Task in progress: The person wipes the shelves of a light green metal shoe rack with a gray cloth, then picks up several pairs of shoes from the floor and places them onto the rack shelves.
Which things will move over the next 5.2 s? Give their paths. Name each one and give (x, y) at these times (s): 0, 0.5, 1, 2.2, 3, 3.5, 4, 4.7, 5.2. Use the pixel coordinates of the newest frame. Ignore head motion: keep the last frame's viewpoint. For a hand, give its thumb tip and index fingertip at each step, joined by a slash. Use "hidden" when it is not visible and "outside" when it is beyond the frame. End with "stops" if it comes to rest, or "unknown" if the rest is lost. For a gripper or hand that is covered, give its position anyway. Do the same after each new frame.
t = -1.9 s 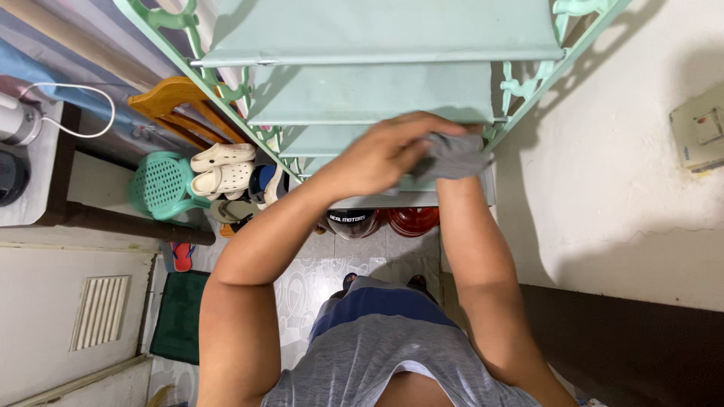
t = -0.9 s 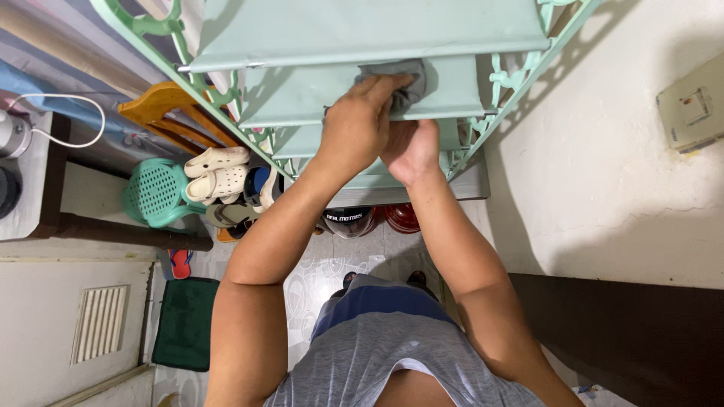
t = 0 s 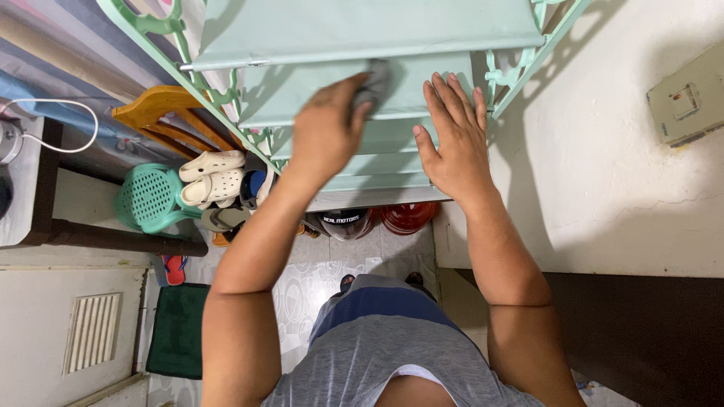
gray cloth: (372, 85) (447, 123) (434, 124) (382, 195) (384, 198) (368, 176) (291, 87) (343, 65) (354, 67)
left hand: (365, 105)/(361, 74) (451, 137)/(451, 94) (384, 99)/(355, 62) (311, 247)/(306, 241) (340, 182)/(347, 195) (355, 204)/(357, 181) (279, 115)/(300, 123) (277, 116)/(292, 127) (279, 117)/(295, 131)
right hand: (417, 128)/(428, 83) (445, 128)/(452, 79) (440, 119)/(446, 78) (408, 193)/(376, 154) (393, 181)/(384, 172) (386, 168)/(372, 158) (323, 113)/(288, 99) (364, 102)/(334, 71) (363, 70)/(344, 53)

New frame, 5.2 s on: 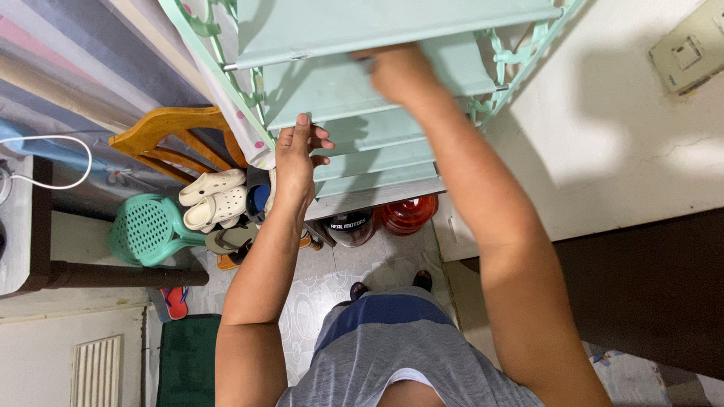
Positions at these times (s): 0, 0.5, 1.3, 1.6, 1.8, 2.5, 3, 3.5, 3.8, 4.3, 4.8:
gray cloth: (366, 63) (364, 63) (446, 66) (456, 70) (478, 68) (439, 79) (452, 83) (406, 145) (338, 133) (352, 126) (305, 137)
left hand: (303, 117)/(316, 131) (302, 115)/(315, 127) (304, 117)/(315, 128) (305, 115)/(316, 128) (304, 114)/(316, 126) (302, 113)/(316, 128) (304, 114)/(318, 128) (329, 166)/(327, 161) (295, 162)/(266, 156) (298, 156)/(281, 151) (295, 156)/(282, 154)
right hand: (375, 66)/(356, 51) (389, 96)/(353, 75) (457, 111)/(430, 84) (468, 107)/(449, 81) (480, 111)/(471, 82) (460, 120)/(432, 90) (466, 120)/(448, 91) (417, 159)/(408, 134) (347, 151)/(326, 133) (359, 149)/(352, 137) (336, 156)/(309, 146)

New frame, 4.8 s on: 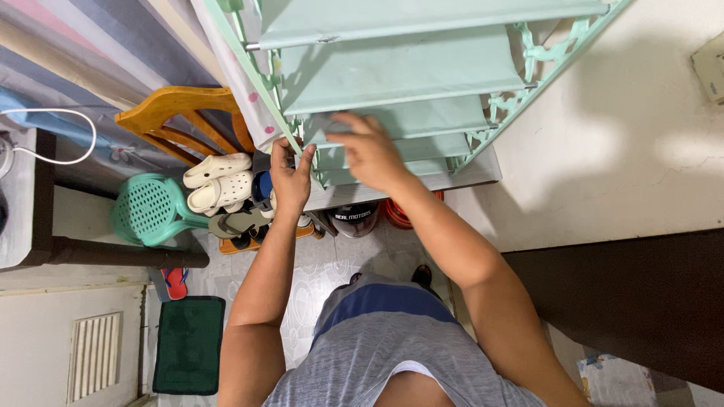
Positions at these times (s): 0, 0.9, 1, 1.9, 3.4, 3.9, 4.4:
gray cloth: (325, 128) hidden hidden hidden (428, 118) (379, 122) (442, 109)
right hand: (354, 149)/(328, 138) (410, 95)/(413, 73) (439, 95)/(438, 73) (446, 127)/(432, 97) (441, 140)/(429, 128) (385, 154)/(368, 129) (449, 125)/(436, 109)

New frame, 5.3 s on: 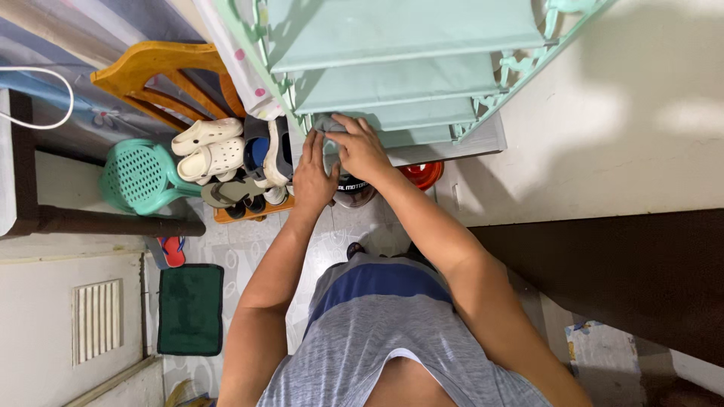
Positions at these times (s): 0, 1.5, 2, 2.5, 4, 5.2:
gray cloth: (329, 124) hidden hidden (460, 129) (467, 109) (467, 125)
left hand: (338, 164)/(320, 129) (330, 171)/(322, 131) (334, 171)/(322, 133) (337, 170)/(320, 131) (463, 135)/(469, 109) (462, 145)/(464, 133)
right hand: (343, 146)/(327, 133) (383, 92)/(392, 72) (442, 111)/(447, 103) (456, 147)/(464, 142) (482, 139)/(499, 105) (477, 126)/(481, 115)

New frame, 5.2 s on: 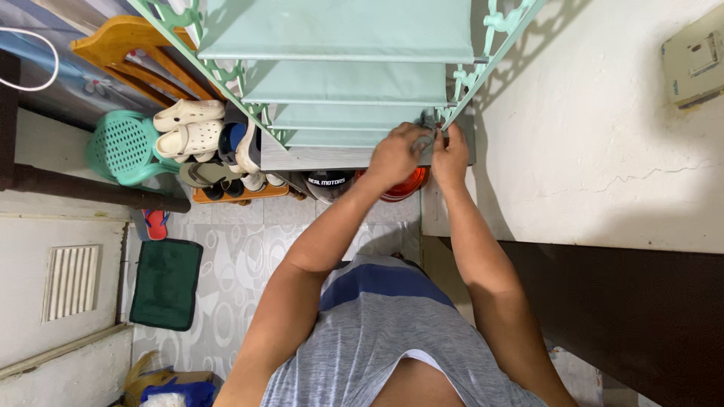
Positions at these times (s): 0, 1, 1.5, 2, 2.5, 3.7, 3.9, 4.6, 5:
gray cloth: (425, 129) hidden hidden (424, 130) (306, 144) (315, 141) (316, 143) (408, 153) (408, 153)
left hand: (419, 148)/(423, 136) (354, 107)/(351, 102) (398, 87)/(386, 67) (422, 145)/(425, 135) (314, 153)/(306, 138) (320, 144)/(303, 121) (322, 151)/(301, 124) (394, 163)/(403, 148) (308, 126)/(306, 115)
right hand: (438, 130)/(442, 119) (439, 131)/(444, 119) (438, 131)/(445, 120) (437, 136)/(443, 117) (428, 156)/(442, 132) (415, 170)/(421, 150) (410, 170)/(419, 144) (416, 170)/(427, 144) (415, 167)/(432, 139)

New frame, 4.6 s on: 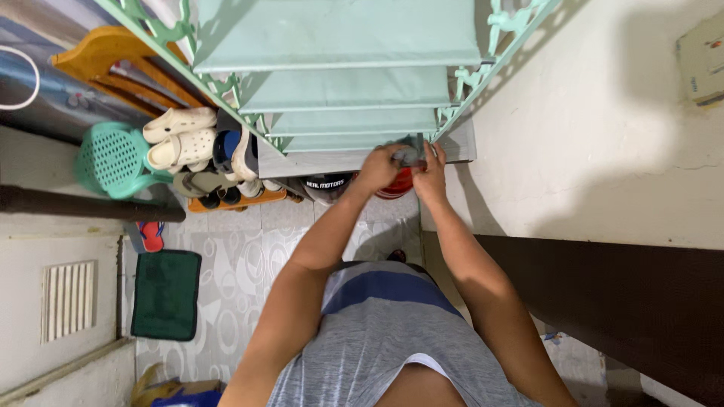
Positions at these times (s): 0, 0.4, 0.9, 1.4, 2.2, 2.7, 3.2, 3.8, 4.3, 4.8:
gray cloth: (408, 151) (408, 151) (406, 151) (406, 151) (299, 144) (416, 157) (296, 140) hidden hidden (378, 158)
left hand: (395, 162)/(403, 147) (305, 129)/(303, 118) (388, 111)/(381, 98) (397, 147)/(401, 137) (302, 168)/(304, 142) (411, 166)/(414, 146) (299, 150)/(290, 132) (325, 139)/(322, 129) (367, 115)/(362, 110) (372, 171)/(379, 154)

